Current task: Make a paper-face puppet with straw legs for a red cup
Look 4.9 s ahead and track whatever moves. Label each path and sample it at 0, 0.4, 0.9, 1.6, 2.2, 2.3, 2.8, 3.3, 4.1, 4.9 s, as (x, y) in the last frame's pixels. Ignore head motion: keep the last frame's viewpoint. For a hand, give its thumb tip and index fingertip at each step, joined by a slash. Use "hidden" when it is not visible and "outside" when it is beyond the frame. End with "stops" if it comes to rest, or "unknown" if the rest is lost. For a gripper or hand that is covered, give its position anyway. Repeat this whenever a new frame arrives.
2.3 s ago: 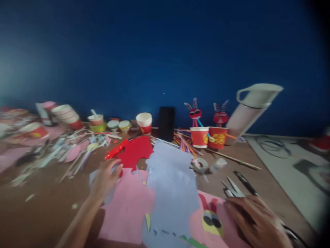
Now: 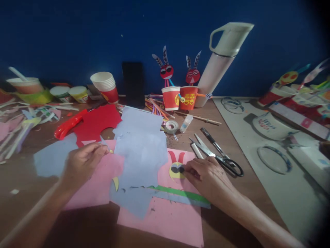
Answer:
left hand: (104, 148)/(106, 151) (104, 148)/(106, 152) (104, 149)/(106, 154) (106, 152)/(109, 157) (140, 172)/(138, 184) (145, 173)/(143, 186) (168, 183)/(166, 194) (170, 169)/(166, 155) (175, 168)/(163, 174) (169, 161)/(165, 167)
right hand: (189, 172)/(189, 174) (184, 173)/(186, 169) (188, 166)/(187, 169) (190, 162)/(190, 168) (190, 162)/(190, 170) (191, 160)/(193, 169) (188, 164)/(187, 170) (192, 164)/(193, 170) (180, 166)/(185, 177) (180, 161)/(183, 172)

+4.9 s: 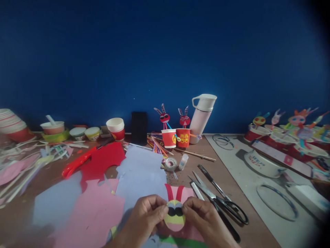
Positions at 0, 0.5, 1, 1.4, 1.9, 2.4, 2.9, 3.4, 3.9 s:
yellow paper face with red ears: (175, 213) (176, 221) (178, 224) (178, 228) (183, 222) (178, 225) (199, 191) (202, 186) (205, 182)
left hand: (170, 203)/(167, 212) (169, 221)/(171, 217) (167, 244)/(171, 240) (172, 232)/(178, 233) (169, 211)/(167, 216) (175, 217)/(169, 220) (165, 209)/(164, 214) (108, 160)/(109, 173) (87, 166)/(84, 178)
right hand: (181, 204)/(186, 218) (192, 226)/(185, 225) (194, 230)/(189, 233) (193, 229)/(188, 235) (186, 207)/(194, 218) (179, 211)/(190, 224) (203, 183)/(206, 193) unknown

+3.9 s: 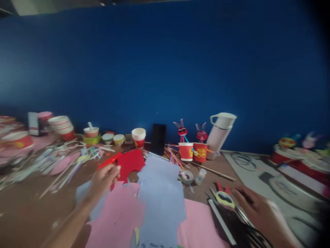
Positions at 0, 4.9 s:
left hand: (122, 166)/(118, 176) (155, 144)/(151, 134)
right hand: (231, 189)/(232, 193) (215, 180)/(211, 177)

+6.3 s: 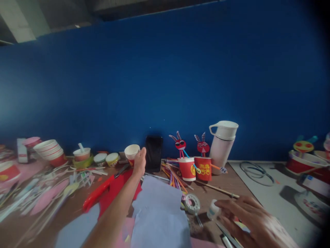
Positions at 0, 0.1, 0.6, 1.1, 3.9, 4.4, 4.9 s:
black smartphone: (153, 154) (152, 151) (173, 217) (177, 224) (169, 212) stops
left hand: (144, 147)/(144, 146) (142, 145)/(143, 144) (164, 195)/(180, 200) (166, 199)/(185, 205) (154, 196)/(161, 188) (152, 196)/(158, 190) (155, 195)/(165, 193)
right hand: (223, 216)/(216, 206) (217, 218)/(209, 208) (196, 220)/(172, 189) (192, 233)/(172, 196) (171, 231)/(174, 197) (171, 231)/(173, 198) (180, 207)/(181, 187)

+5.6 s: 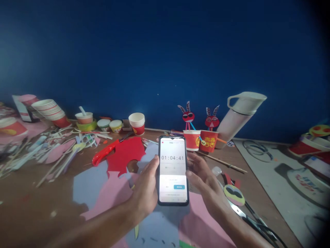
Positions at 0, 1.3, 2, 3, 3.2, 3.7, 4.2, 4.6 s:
black smartphone: (173, 171) (171, 168) (171, 168) (175, 176) (176, 177) (178, 179) (180, 181) (180, 181)
left hand: (160, 156)/(169, 154) (159, 154)/(166, 151) (156, 153)/(165, 151) (161, 157)/(168, 155) (162, 157)/(170, 155) (162, 159)/(172, 157) stops
right hand: (188, 169)/(187, 154) (182, 176)/(186, 155) (183, 175)/(185, 156) (195, 164)/(195, 149) (194, 166)/(195, 149) (196, 165)/(196, 148) stops

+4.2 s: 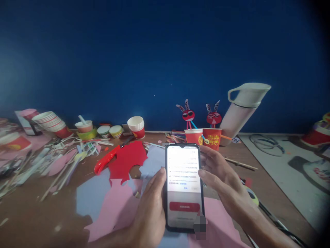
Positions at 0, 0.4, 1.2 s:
right hand: (200, 167)/(199, 149) (200, 166)/(199, 149) (206, 161)/(205, 143)

